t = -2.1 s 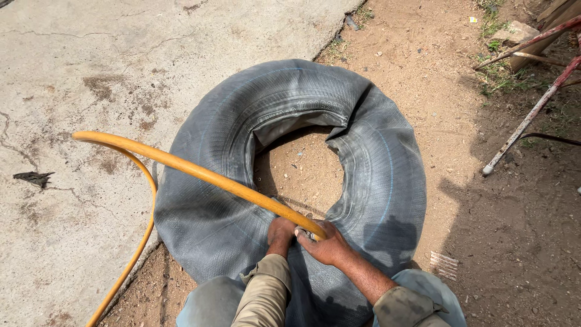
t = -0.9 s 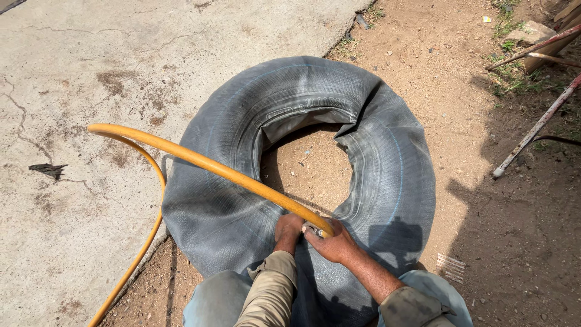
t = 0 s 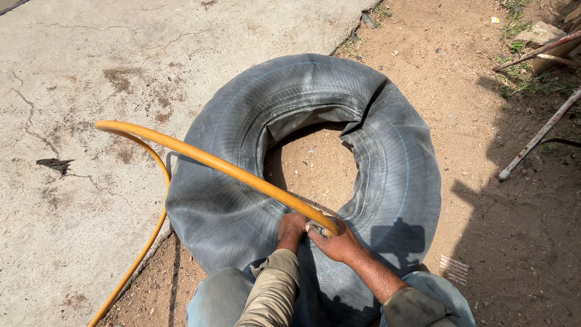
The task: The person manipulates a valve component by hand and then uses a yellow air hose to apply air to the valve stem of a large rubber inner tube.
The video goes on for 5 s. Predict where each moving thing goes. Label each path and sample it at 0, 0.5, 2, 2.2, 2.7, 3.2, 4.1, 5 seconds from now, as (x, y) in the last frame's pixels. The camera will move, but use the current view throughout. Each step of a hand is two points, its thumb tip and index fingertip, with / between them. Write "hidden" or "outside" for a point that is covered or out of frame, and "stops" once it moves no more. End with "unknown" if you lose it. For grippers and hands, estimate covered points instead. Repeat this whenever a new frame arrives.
yellow air hose: (218, 163) (217, 166) (213, 160) (215, 157) (342, 114) (347, 112) (306, 88) (252, 89)
left hand: (307, 209)/(300, 217) (309, 211)/(300, 214) (310, 203)/(300, 209) (306, 211)/(302, 212) (302, 199)/(304, 225) (305, 194)/(312, 219) (308, 201)/(303, 218) (306, 201)/(305, 219)
right hand: (309, 230)/(312, 225) (308, 229)/(313, 224) (309, 221)/(314, 223) (308, 223)/(311, 222) (333, 189)/(328, 197) (332, 188)/(325, 197) (327, 195)/(320, 203) (327, 199)/(320, 210)

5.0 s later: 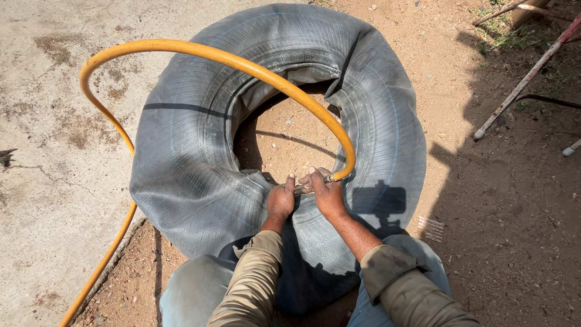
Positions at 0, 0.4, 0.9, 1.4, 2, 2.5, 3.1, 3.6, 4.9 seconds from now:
yellow air hose: (227, 58) (226, 56) (231, 62) (228, 65) (229, 66) (232, 63) (231, 58) (222, 69) (227, 66)

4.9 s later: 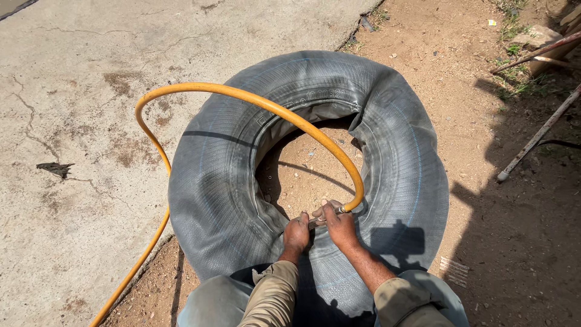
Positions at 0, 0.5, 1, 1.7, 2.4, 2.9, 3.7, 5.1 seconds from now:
yellow air hose: (254, 99) (257, 98) (257, 97) (253, 95) (254, 97) (253, 95) (256, 101) (266, 87)

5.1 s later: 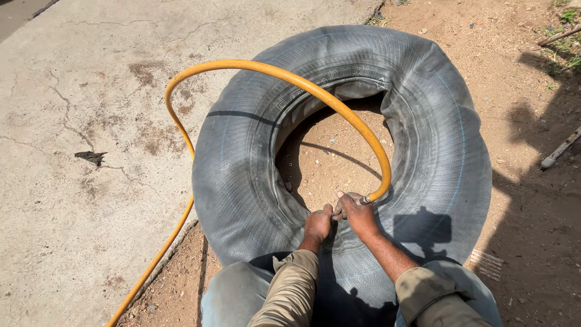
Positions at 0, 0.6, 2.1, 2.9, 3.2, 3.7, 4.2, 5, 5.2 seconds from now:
yellow air hose: (283, 74) (280, 80) (275, 77) (268, 83) stops

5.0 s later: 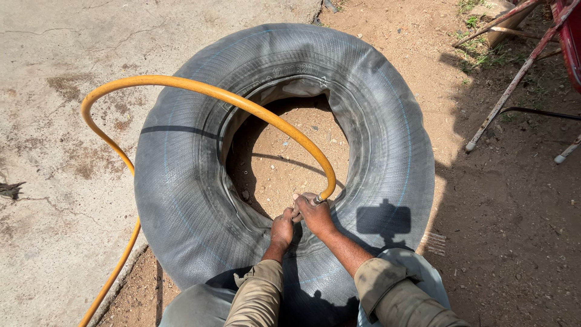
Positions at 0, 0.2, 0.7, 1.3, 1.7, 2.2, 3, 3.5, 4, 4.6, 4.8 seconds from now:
yellow air hose: (216, 92) (216, 93) (215, 94) (218, 92) (221, 93) (233, 97) (235, 101) (232, 123) (241, 121) (243, 99) (241, 101)
right hand: (296, 197)/(296, 208) (296, 197)/(296, 208) (296, 197)/(297, 208) (296, 198)/(297, 208) (298, 199)/(298, 210) (304, 204)/(303, 214) (306, 203)/(304, 215) (308, 203)/(306, 213) (309, 207)/(305, 213) (312, 201)/(307, 211) (310, 202)/(306, 212)

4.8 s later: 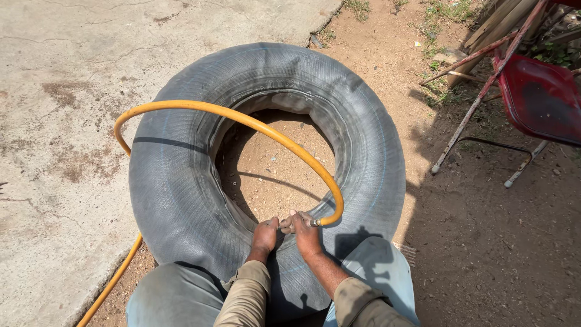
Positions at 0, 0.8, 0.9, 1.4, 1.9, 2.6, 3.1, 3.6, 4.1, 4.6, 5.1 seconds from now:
yellow air hose: (233, 114) (236, 116) (237, 114) (239, 116) (241, 119) (240, 127) (239, 120) (240, 113) (238, 94) (238, 101) (244, 92)
left hand: (276, 216)/(276, 226) (276, 214)/(274, 223) (276, 214)/(273, 224) (275, 215)/(272, 224) (273, 212)/(271, 221) (275, 208)/(270, 218) (275, 205)/(269, 214) (273, 205)/(269, 212) (275, 207)/(271, 215) (275, 204)/(274, 214) (274, 202)/(272, 214)
right hand: (293, 212)/(288, 222) (293, 211)/(287, 221) (293, 210)/(288, 220) (294, 209)/(288, 219) (293, 207)/(287, 218) (293, 206)/(288, 216) (293, 203)/(288, 216) (292, 204)/(287, 215) (286, 200)/(287, 213) (285, 198)/(282, 213) (287, 194)/(284, 208)

